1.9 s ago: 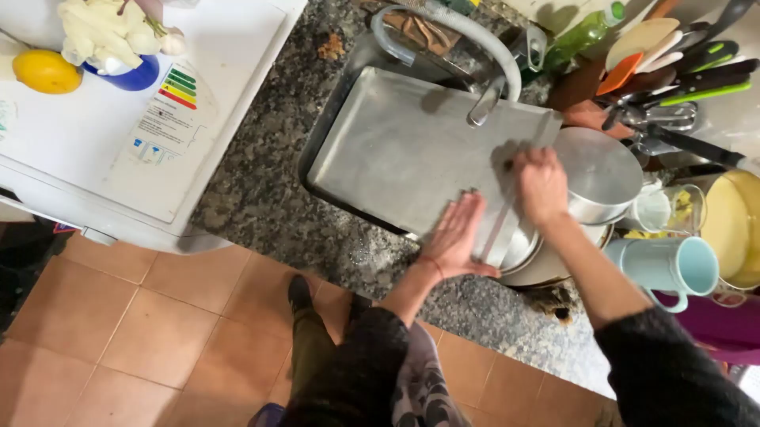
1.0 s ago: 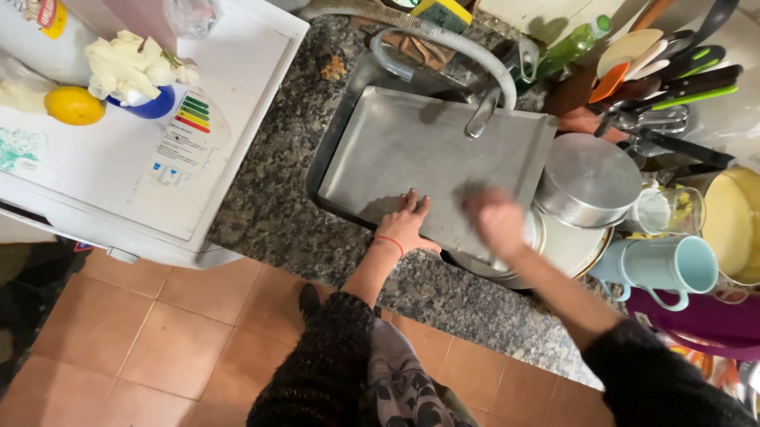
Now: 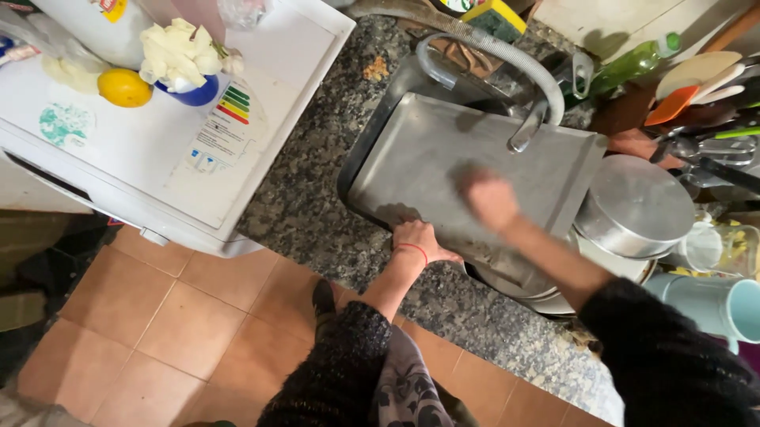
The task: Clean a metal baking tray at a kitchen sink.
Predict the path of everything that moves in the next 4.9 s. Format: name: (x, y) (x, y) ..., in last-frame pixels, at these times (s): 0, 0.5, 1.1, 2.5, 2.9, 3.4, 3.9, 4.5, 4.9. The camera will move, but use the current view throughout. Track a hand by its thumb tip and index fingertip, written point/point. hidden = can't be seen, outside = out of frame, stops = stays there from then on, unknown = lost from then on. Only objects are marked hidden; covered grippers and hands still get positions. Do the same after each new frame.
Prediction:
metal baking tray: (475, 187) (477, 188) (481, 185) (489, 189) (489, 171) stops
steel wool scourer: (465, 180) (438, 194) hidden hidden (424, 151) hidden hidden hidden hidden
chrome tap handle: (581, 75) (581, 75) (581, 75) (581, 75) (581, 75) (581, 75) (587, 60) (600, 46) (600, 46)
left hand: (462, 264)/(424, 243) (461, 265)/(423, 241) (462, 264)/(425, 240) (464, 268)/(431, 244) (446, 213)/(429, 208) (437, 167)/(434, 165) (477, 142)/(478, 142) (476, 128)/(482, 143) (560, 146)/(565, 135)
right hand: (470, 194)/(467, 187) (445, 206)/(441, 200) (467, 129)/(465, 133) (388, 199)/(372, 198) (429, 147)/(425, 136) (510, 163)/(503, 154) (596, 70)/(583, 81) (478, 153)/(480, 147) (575, 162)/(579, 142)

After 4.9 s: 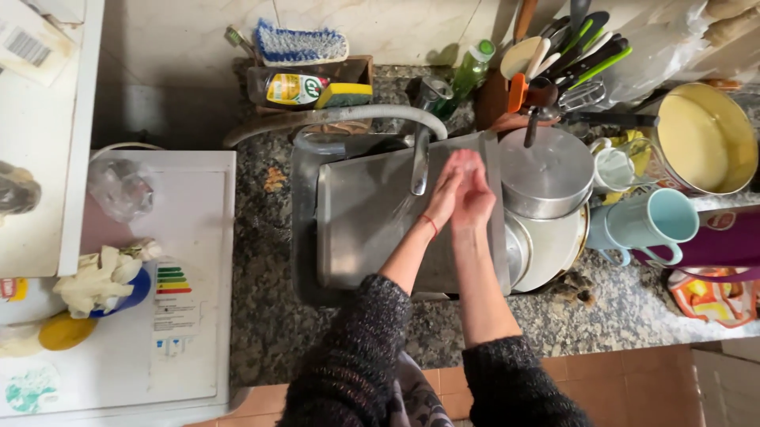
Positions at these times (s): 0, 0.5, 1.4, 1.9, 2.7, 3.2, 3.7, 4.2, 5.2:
left hand: (458, 168)/(458, 151) (401, 184)/(408, 181) (398, 207)/(402, 207) (428, 203)/(430, 192) (372, 229)/(375, 225) (357, 241)/(358, 239) (373, 255)/(367, 251) (370, 257)/(368, 253) (370, 259)/(369, 259)
right hand: (478, 171)/(473, 153) (425, 193)/(414, 187) (416, 211)/(402, 204) (446, 183)/(449, 195) (390, 246)/(380, 239) (417, 188)/(440, 201) (490, 277)/(465, 265) (422, 261)/(400, 259) (405, 268)/(391, 271)

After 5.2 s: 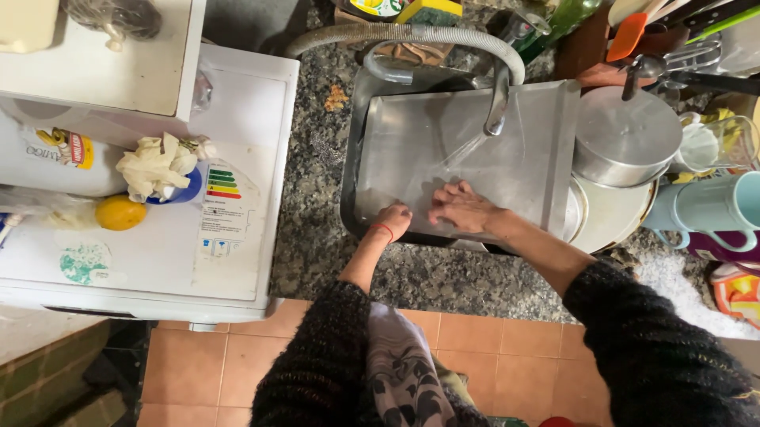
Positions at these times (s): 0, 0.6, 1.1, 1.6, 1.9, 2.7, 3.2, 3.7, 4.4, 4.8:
left hand: (410, 212)/(407, 211) (343, 153)/(323, 136) (478, 134)/(486, 117) (528, 224)/(507, 184) (550, 252)/(542, 205) (563, 244)/(557, 236) (558, 235)/(553, 202) (561, 234)/(562, 204) (558, 234)/(552, 208) (559, 233)/(554, 200)
right hand: (452, 225)/(436, 226) (486, 199)/(469, 187) (489, 141)/(486, 135) (463, 125)/(454, 114) (452, 111)/(452, 109) (421, 214)/(416, 217) (442, 216)/(426, 220) (443, 217)/(427, 222) (445, 180)/(425, 178) (415, 190)/(395, 190)

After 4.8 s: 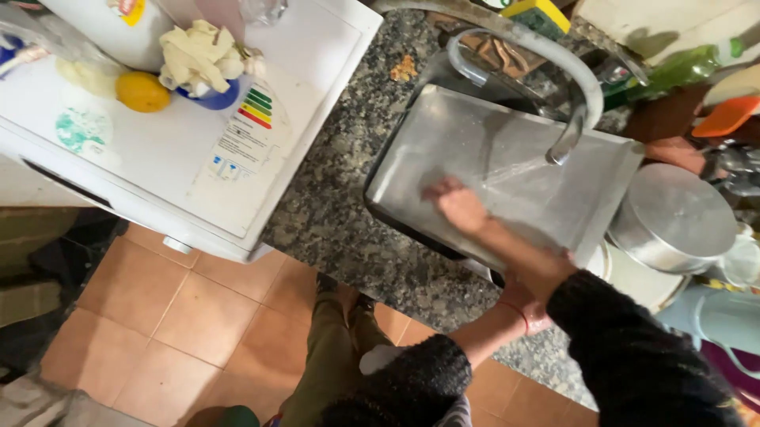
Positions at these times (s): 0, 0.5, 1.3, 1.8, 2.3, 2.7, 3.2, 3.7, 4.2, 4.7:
metal baking tray: (503, 187) (506, 190) (497, 198) (496, 201) (500, 208) stops
steel wool scourer: hidden hidden (576, 232) (497, 220) (528, 188) (541, 189) (516, 200) (427, 184) hidden hidden
left hand: (576, 303)/(583, 269) (578, 310)/(574, 293) (464, 260)/(462, 189) (437, 228)/(440, 204) (485, 186)/(489, 178) (522, 190)/(527, 180) (453, 173)/(451, 166) (413, 197)/(417, 165) (375, 152)/(378, 135) (649, 228)/(666, 218)
right hand: (443, 205)/(424, 199) (458, 197)/(439, 185) (593, 250)/(571, 225) (509, 242)/(504, 224) (532, 193)/(544, 175) (548, 195)/(563, 181) (509, 205)/(530, 187) (425, 189)/(445, 171) (400, 172)/(415, 151) (665, 270)/(670, 253)

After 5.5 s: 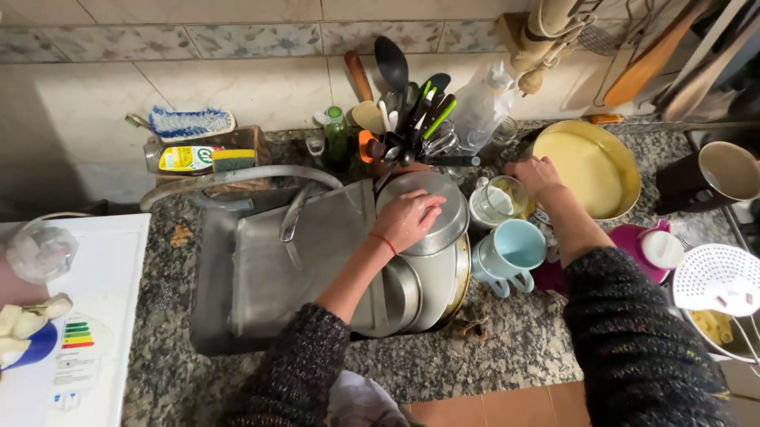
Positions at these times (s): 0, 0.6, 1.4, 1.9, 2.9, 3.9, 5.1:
yellow cleaning cloth: (511, 193) (499, 180) (279, 280) (295, 275) (283, 265) (294, 260) (295, 258)
left hand: (437, 209)/(441, 202) (413, 243)/(418, 213) (270, 263)/(278, 270) (284, 261)/(286, 254) (297, 247)/(300, 238) (291, 269)/(292, 248) (263, 242)/(274, 238)
right hand: (516, 178)/(506, 174) (563, 155)/(578, 150) (276, 276)/(275, 251) (316, 246)/(315, 242) (275, 269)/(287, 247) (290, 278)/(286, 235) (294, 268)/(306, 254)

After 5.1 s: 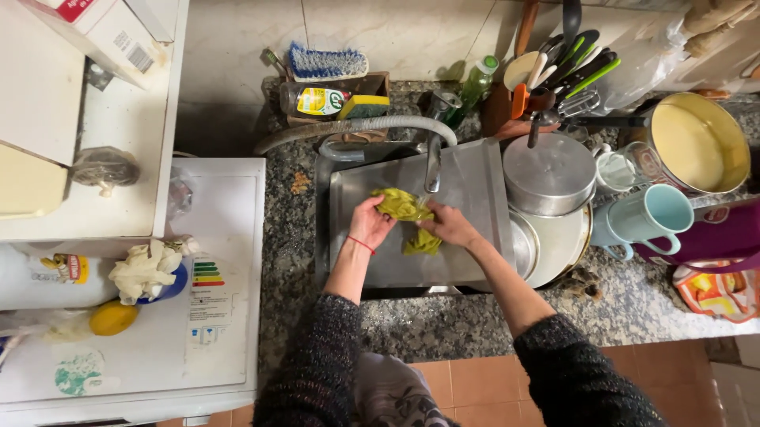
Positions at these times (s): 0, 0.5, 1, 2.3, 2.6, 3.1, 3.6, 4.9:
yellow cleaning cloth: (408, 213) (416, 211) (417, 213) (395, 215) (401, 221) (410, 238) (403, 232) (421, 211)
left hand: (380, 195)/(387, 193) (389, 196)/(379, 194) (379, 235)/(378, 223) (347, 211)/(348, 215) (394, 203)/(411, 212) (418, 253)/(424, 249) (412, 257)/(405, 252) (417, 191)/(433, 204)
right hand: (418, 223)/(425, 210) (438, 212)/(434, 195) (446, 196)/(439, 183) (427, 202)/(426, 189) (414, 242)/(407, 223) (428, 228)/(417, 212) (407, 234)/(404, 221) (448, 193)/(438, 189)

